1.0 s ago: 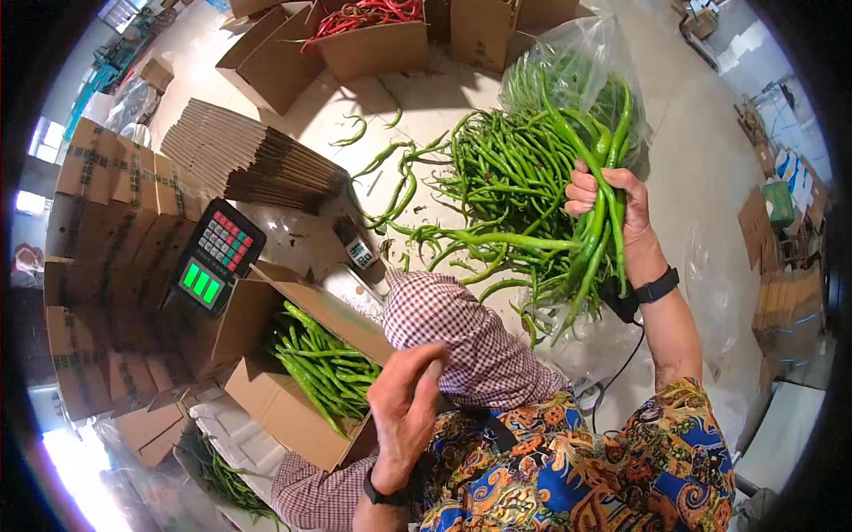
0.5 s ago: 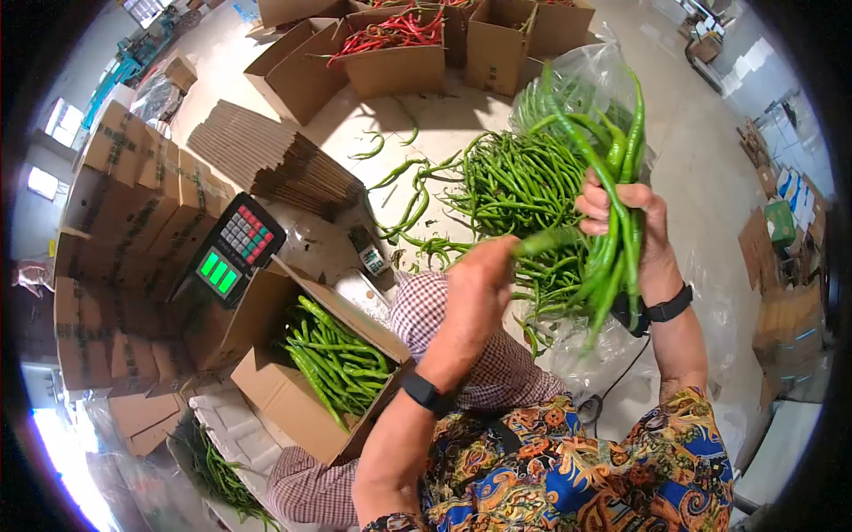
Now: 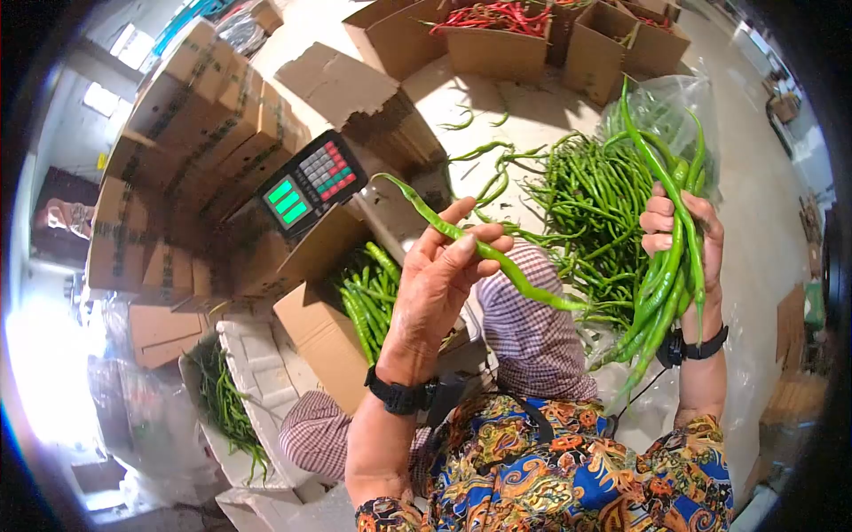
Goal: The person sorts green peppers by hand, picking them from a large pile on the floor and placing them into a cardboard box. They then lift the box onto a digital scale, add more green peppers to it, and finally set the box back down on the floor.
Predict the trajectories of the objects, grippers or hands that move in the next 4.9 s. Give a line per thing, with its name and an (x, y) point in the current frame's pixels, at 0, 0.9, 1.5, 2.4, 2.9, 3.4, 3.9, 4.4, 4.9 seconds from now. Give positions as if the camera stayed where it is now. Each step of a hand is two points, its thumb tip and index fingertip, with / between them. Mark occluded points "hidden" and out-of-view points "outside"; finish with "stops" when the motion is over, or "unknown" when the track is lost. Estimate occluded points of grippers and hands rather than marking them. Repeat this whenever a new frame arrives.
bunch of long green peppers: (675, 239) (407, 292) (380, 291) (391, 298) (392, 299) (413, 279) (427, 279) (394, 308) (396, 313)
long wavy green pepper: (482, 250) (330, 336) hidden hidden hidden hidden hidden hidden hidden
long green pepper: hidden hidden (363, 294) (361, 322) hidden hidden hidden hidden hidden
slender green pepper: hidden hidden hidden hidden hidden hidden hidden (323, 352) (282, 372)
left hand: (466, 232)/(470, 205) (321, 322)/(326, 320) (369, 311)/(372, 305) (342, 307)/(348, 301) (388, 327)/(391, 330) (415, 322)/(402, 297) (339, 336)/(341, 329) (318, 364)/(325, 349) (277, 374)/(282, 365)
right hand: (687, 195)/(660, 188) (388, 258)/(384, 263) (357, 283)/(357, 274) (369, 307)/(372, 292) (370, 301)/(369, 289) (388, 260)/(388, 255) (403, 258)/(400, 254) (370, 299)/(373, 292) (377, 305)/(375, 297)

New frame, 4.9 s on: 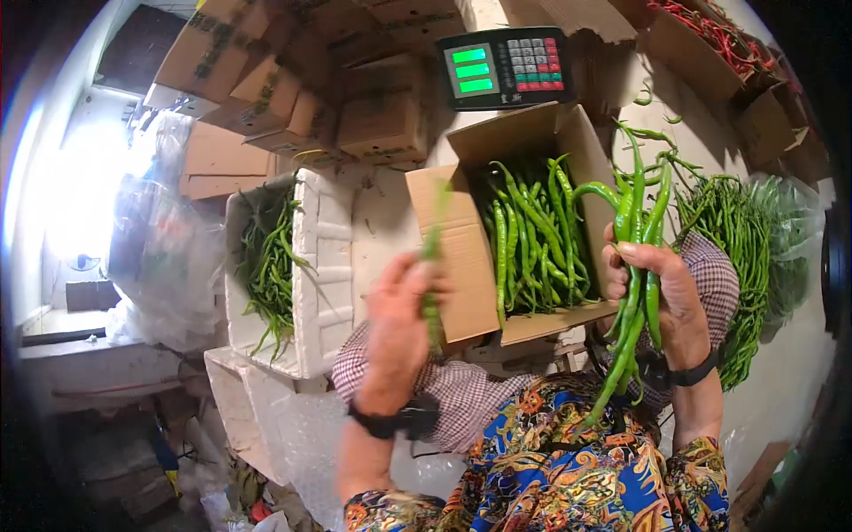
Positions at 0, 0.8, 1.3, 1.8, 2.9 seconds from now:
bunch of long green peppers: (636, 263) (621, 257) (645, 261) (623, 254) (586, 241)
thin bent green pepper: hidden (591, 216) (474, 236) hidden hidden
left hand: (426, 264)/(430, 254) (602, 238)/(593, 222) (474, 212)/(473, 208) (586, 324)/(594, 300) (569, 215)/(560, 207)
right hand: (627, 246)/(609, 232) (588, 285)/(577, 238) (630, 237)/(619, 232) (612, 221)/(605, 218) (561, 256)/(551, 228)

